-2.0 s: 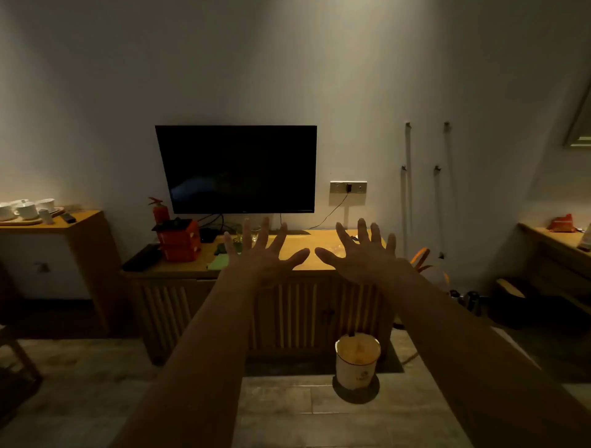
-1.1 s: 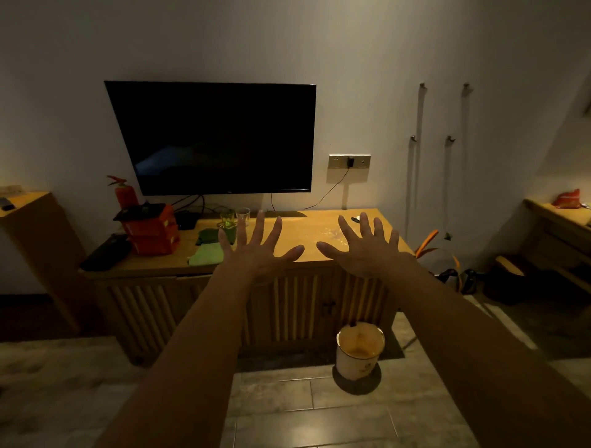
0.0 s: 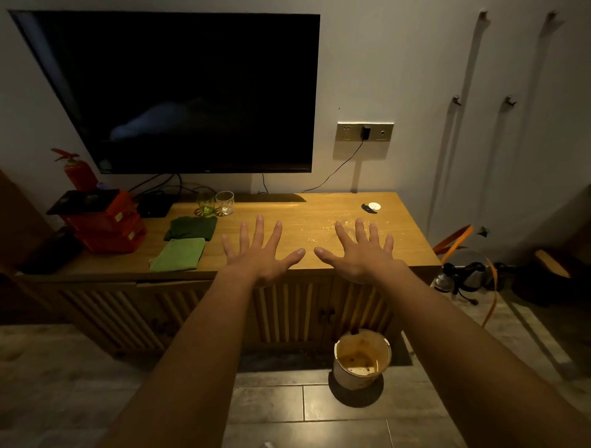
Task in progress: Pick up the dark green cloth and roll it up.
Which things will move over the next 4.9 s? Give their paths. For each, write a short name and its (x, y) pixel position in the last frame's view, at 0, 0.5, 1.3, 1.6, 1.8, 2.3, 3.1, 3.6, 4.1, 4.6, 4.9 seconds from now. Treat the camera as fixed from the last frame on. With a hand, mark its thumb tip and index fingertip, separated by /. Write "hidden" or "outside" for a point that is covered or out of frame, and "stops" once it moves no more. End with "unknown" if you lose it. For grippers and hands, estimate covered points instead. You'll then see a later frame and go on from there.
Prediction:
left hand: (302, 250)/(280, 219) (274, 224)/(262, 204) (286, 200)/(272, 190) (278, 198)/(264, 192) (264, 197)/(251, 191) (217, 209)/(207, 203) (179, 234)/(186, 224) (172, 240)/(180, 236) (170, 240)/(178, 236) (172, 234)/(177, 233) (170, 227)/(175, 225)
right hand: (318, 248)/(337, 220) (283, 224)/(304, 207) (295, 199)/(306, 192) (283, 197)/(290, 192) (269, 201)/(274, 193) (232, 206)/(240, 202) (199, 233)/(199, 230) (204, 235)/(202, 232) (207, 234)/(204, 230) (205, 224)/(204, 220) (207, 221)/(201, 222)

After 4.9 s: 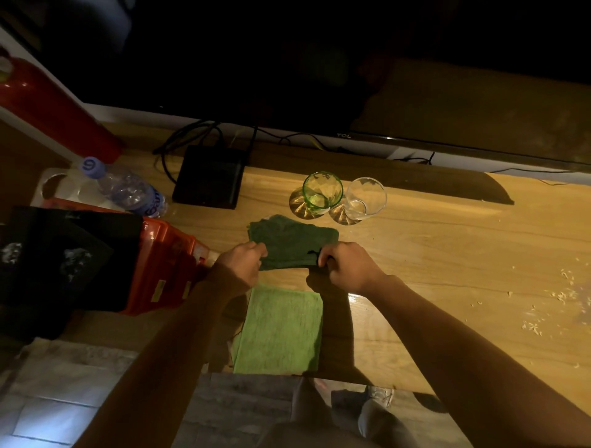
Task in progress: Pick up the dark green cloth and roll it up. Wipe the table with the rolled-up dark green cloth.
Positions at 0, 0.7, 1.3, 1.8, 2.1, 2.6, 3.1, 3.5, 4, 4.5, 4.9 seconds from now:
dark green cloth: (293, 243) (312, 246) (437, 293) outside outside outside outside outside outside outside (586, 227)
left hand: (256, 261)/(264, 252) (274, 236)/(290, 227) (422, 297)/(438, 284) outside outside outside outside outside outside outside (587, 239)/(584, 226)
right hand: (334, 267)/(321, 266) (349, 245)/(342, 241) (519, 309)/(503, 301) outside outside outside outside outside outside outside outside

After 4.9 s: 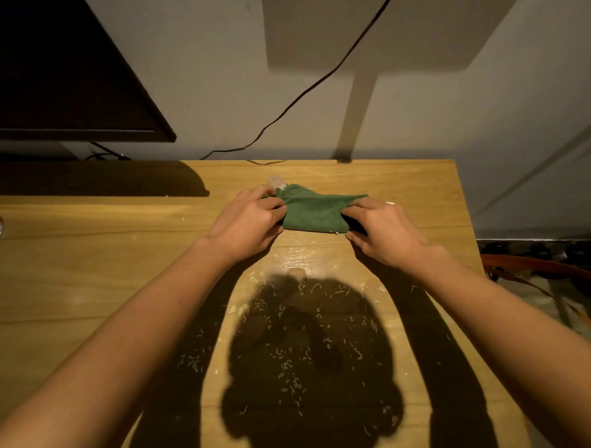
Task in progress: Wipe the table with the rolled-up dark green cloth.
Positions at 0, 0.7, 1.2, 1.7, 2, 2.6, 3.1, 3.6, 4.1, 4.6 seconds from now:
dark green cloth: (317, 211) (327, 225) (372, 259) (408, 290) (414, 305) (406, 362) (396, 418) (387, 443) (383, 434) outside
left hand: (279, 227)/(282, 212) (285, 231)/(291, 227) (328, 263)/(334, 254) (360, 293)/(368, 275) (367, 304)/(375, 288) (360, 361)/(368, 346) (352, 423)/(360, 401) outside/(355, 434) outside/(372, 406) outside/(372, 446)
right hand: (349, 232)/(345, 210) (370, 241)/(358, 228) (418, 272)/(401, 264) (458, 302)/(438, 289) (460, 321)/(444, 303) (451, 386)/(437, 365) (445, 442)/(430, 416) outside/(419, 435) outside/(394, 411) outside/(383, 442)

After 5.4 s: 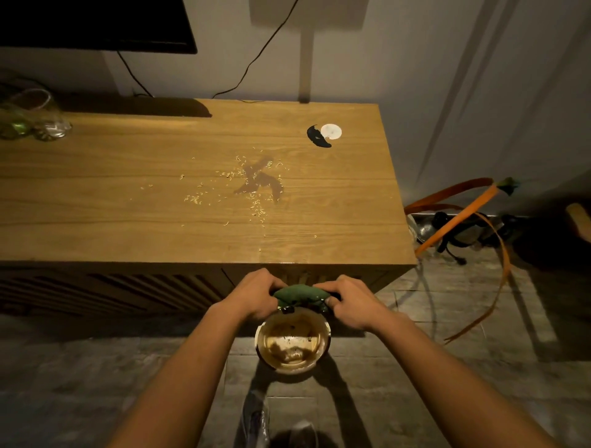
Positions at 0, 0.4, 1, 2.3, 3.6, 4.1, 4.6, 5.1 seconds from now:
dark green cloth: (302, 297) (302, 264) (298, 168) (297, 125) (297, 172) (296, 199) (297, 219) (297, 233)
left hand: (277, 299)/(292, 286) (267, 266)/(280, 260) (264, 158)/(278, 150) (274, 116)/(285, 108) (269, 168)/(278, 164) (267, 198)/(276, 192) (267, 219)/(275, 212) (271, 238)/(274, 227)
right hand: (325, 297)/(308, 281) (333, 259)/(320, 252) (327, 167)/(317, 164) (321, 126)/(318, 116) (327, 174)/(319, 168) (327, 201)/(320, 193) (328, 220)/(319, 211) (327, 234)/(319, 224)

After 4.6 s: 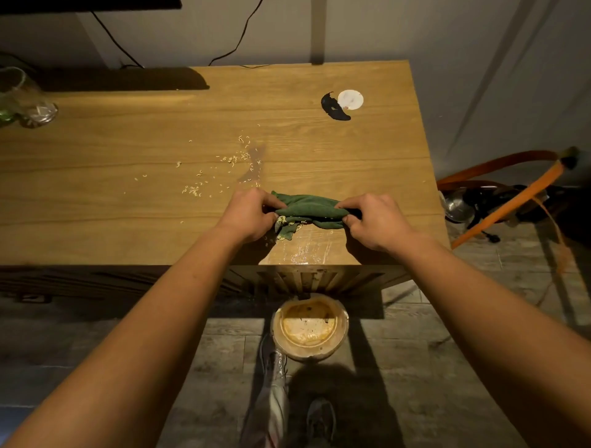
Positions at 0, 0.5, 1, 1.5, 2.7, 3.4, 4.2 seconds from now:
dark green cloth: (309, 212) (310, 228) (313, 248) (326, 317) (297, 231) (244, 78) (252, 93)
left hand: (275, 212)/(284, 203) (279, 235)/(284, 221) (292, 258)/(292, 244) (293, 306)/(301, 292) (247, 220)/(255, 212) (207, 72)/(218, 65) (220, 91)/(227, 86)
right hand: (346, 213)/(336, 202) (346, 230)/(336, 217) (346, 254)/(334, 238) (360, 308)/(347, 298) (342, 214)/(332, 210) (277, 70)/(267, 65) (282, 92)/(274, 89)

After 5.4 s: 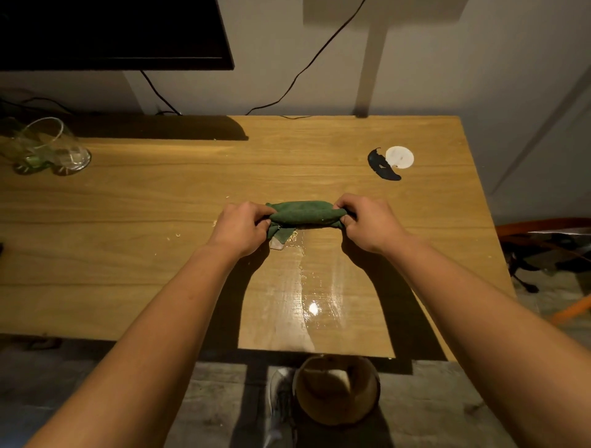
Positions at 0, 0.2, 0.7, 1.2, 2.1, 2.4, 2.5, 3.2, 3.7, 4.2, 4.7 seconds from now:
dark green cloth: (306, 216) (309, 229) (326, 266) (350, 306) (369, 365) (374, 404) (371, 413) (377, 415) (335, 335) (227, 159) (224, 144)
left hand: (266, 219)/(276, 208) (269, 233)/(279, 222) (285, 271)/(292, 257) (307, 316)/(313, 297) (329, 380)/(333, 358) (335, 412)/(341, 390) (334, 414)/(339, 391) (332, 407)/(339, 389) (277, 327)/(288, 311) (184, 155)/(195, 146) (189, 146)/(196, 132)
right hand: (344, 216)/(333, 211) (348, 227)/(336, 222) (369, 264)/(356, 258) (395, 307)/(381, 295) (421, 376)/(406, 363) (420, 407)/(404, 383) (413, 411)/(399, 385) (421, 411)/(402, 402) (392, 311)/(376, 311) (267, 144)/(255, 144) (255, 139)/(246, 133)

